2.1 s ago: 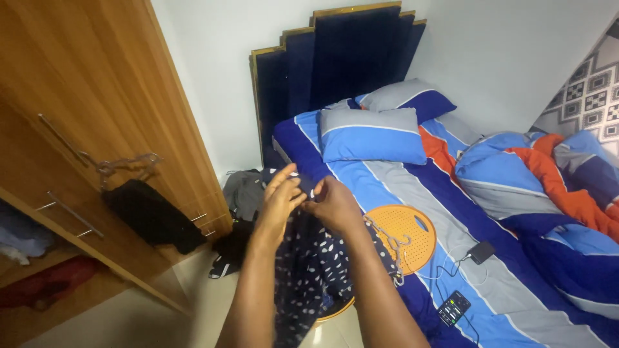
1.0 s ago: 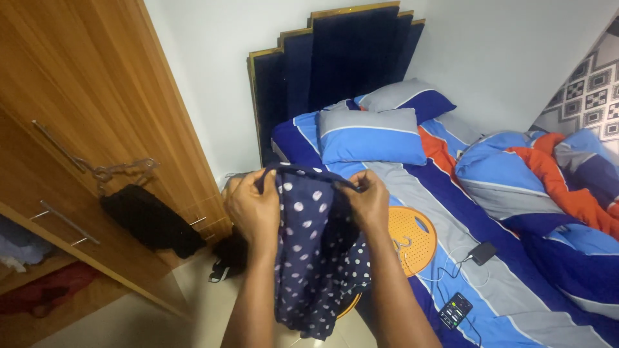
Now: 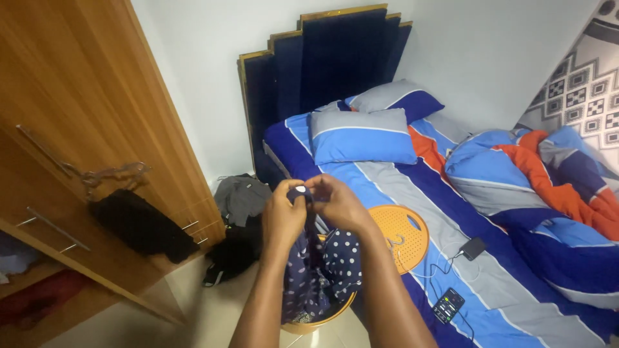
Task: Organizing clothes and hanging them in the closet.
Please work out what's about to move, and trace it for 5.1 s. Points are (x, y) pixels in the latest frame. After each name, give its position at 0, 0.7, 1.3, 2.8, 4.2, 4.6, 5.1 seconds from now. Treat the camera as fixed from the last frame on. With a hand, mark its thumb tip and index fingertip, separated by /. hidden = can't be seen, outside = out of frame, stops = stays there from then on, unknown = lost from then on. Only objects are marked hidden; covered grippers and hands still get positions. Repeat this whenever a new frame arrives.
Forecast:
navy polka-dot shirt: (317, 261) (311, 267) (318, 276) (319, 258) (313, 262) (303, 273) (288, 265)
gray plastic hanger: (390, 246) (390, 246) (390, 246) (373, 243) (349, 208) (350, 213) (315, 207)
left hand: (299, 195)/(299, 181) (299, 208)/(299, 193) (318, 224)/(319, 216) (353, 242)/(346, 236) (279, 200)/(274, 198) (261, 166)/(259, 163) (300, 174)/(298, 167)
right hand: (311, 206)/(306, 188) (323, 208)/(323, 198) (331, 227)/(334, 217) (375, 259)/(381, 262) (360, 225)/(360, 215) (373, 225)/(368, 216) (343, 223)/(334, 205)

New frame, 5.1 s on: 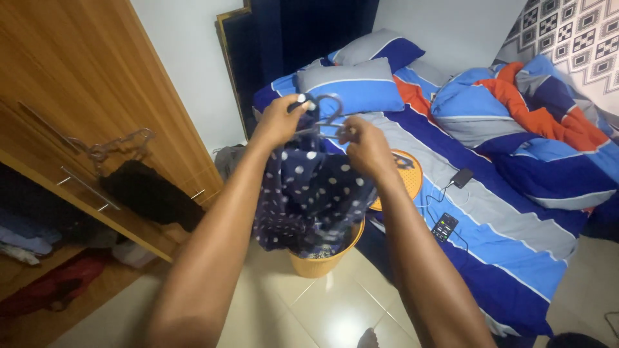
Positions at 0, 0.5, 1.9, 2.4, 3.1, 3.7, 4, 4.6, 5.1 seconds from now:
navy polka-dot shirt: (309, 193) (281, 204) (321, 187) (316, 176) (302, 142) (305, 129) (297, 126) (321, 145) (339, 159)
gray plastic hanger: (329, 130) (308, 131) (325, 119) (319, 111) (293, 85) (286, 71) (299, 81) (313, 86) (330, 85)
left hand: (308, 104)/(304, 101) (301, 147)/(307, 123) (322, 132)/(316, 114) (316, 121)/(308, 107) (287, 95)/(276, 85) (282, 79)/(269, 70) (292, 88)/(282, 79) (308, 97)/(299, 79) (307, 86)/(296, 89)
right hand: (357, 145)/(346, 130) (322, 144)/(318, 136) (336, 119)/(336, 122) (343, 114)/(358, 127) (333, 125)/(331, 114) (332, 180)/(334, 175) (323, 146)/(334, 145) (312, 74)/(311, 78) (326, 72)/(330, 69)

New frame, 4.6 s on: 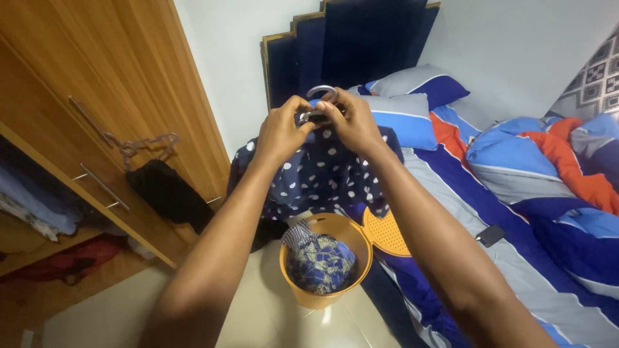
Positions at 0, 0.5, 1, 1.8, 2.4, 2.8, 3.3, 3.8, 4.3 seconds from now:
navy polka-dot shirt: (319, 174) (335, 191) (328, 186) (329, 189) (328, 188) (329, 196) (323, 191) stops
gray plastic hanger: (314, 116) (332, 118) (346, 105) (351, 112) (345, 113) (335, 123) (335, 120) stops
left hand: (314, 125)/(307, 107) (314, 115)/(303, 116) (294, 110)/(294, 108) (273, 142)/(262, 141) (287, 128)/(288, 119) (312, 121)/(312, 117) (317, 114)/(312, 113) (319, 118)/(313, 112) (320, 111)/(317, 110)
right hand: (320, 104)/(319, 107) (334, 103)/(340, 101) (350, 84)/(350, 88) (357, 88)/(356, 95) (347, 93)/(352, 99) (333, 102)/(337, 110) (342, 98)/(343, 101) (340, 98)/(338, 105) (335, 94)/(337, 100)

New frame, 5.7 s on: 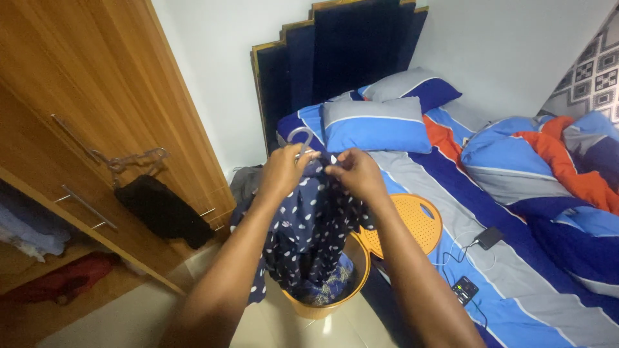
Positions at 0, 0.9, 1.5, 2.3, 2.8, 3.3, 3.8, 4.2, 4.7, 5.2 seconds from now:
navy polka-dot shirt: (308, 222) (298, 196) (308, 200) (304, 201) (316, 193) (317, 183) (327, 177) (323, 174) (243, 175) (284, 194)
gray plastic hanger: (303, 157) (280, 128) (273, 126) (305, 126) (337, 113) (346, 110) (337, 116) (331, 120) (319, 124) (298, 127)
left hand: (315, 153)/(310, 152) (297, 123)/(289, 126) (292, 119)/(282, 124) (321, 130)/(307, 123) (258, 127)/(257, 126) (259, 150)/(254, 139) (301, 139)/(285, 133) (306, 132)/(290, 131) (311, 132)/(309, 117) (293, 136)/(292, 119)
right hand: (330, 166)/(340, 161) (366, 152)/(371, 148) (383, 130)/(385, 142) (315, 143)/(313, 120) (342, 124)/(346, 112) (351, 119)/(352, 109) (340, 125)/(341, 116) (335, 129)/(338, 118) (323, 132)/(324, 120) (302, 133)/(305, 122)

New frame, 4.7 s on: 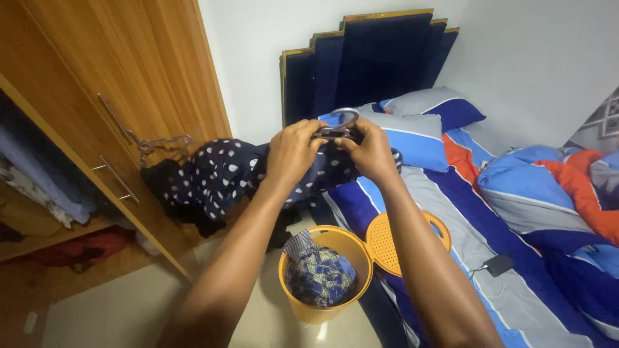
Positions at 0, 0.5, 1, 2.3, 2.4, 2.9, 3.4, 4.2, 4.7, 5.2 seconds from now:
navy polka-dot shirt: (256, 172) (289, 196) (246, 220) outside outside outside outside outside outside outside
gray plastic hanger: (334, 132) (311, 134) (254, 156) outside outside outside outside outside outside outside
left hand: (325, 139)/(324, 125) (307, 141)/(308, 125) (255, 160)/(254, 147) outside outside outside outside outside (15, 34)/(14, 29) (16, 37)/(14, 30)
right hand: (337, 141)/(339, 130) (316, 139)/(320, 130) (268, 158)/(272, 148) (5, 208)/(36, 197) outside/(21, 194) outside outside outside/(25, 47) outside/(10, 7) (46, 14)/(64, 10)

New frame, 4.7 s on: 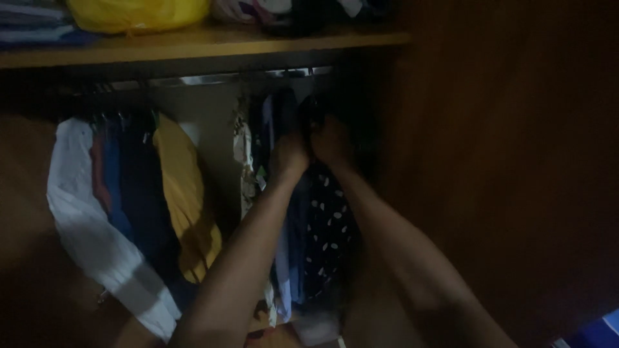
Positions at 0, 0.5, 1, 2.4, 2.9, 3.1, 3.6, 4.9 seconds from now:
navy polka-dot shirt: (329, 213) (326, 208) (323, 205) (304, 216) stops
gray plastic hanger: (314, 99) (309, 90) (303, 91) (279, 91) (279, 91) (279, 91) (279, 91) hidden
left hand: (306, 144)/(302, 138) (306, 147)/(300, 138) (310, 152)/(293, 125) (298, 152)/(290, 137) (314, 166)/(315, 159) (312, 160)/(309, 156) (306, 151)/(304, 141) outside
right hand: (313, 122)/(318, 123) (308, 117)/(317, 111) (302, 126)/(314, 116) (314, 134)/(317, 136) (318, 126)/(324, 120) (319, 132)/(326, 124) (316, 160)/(323, 156) outside

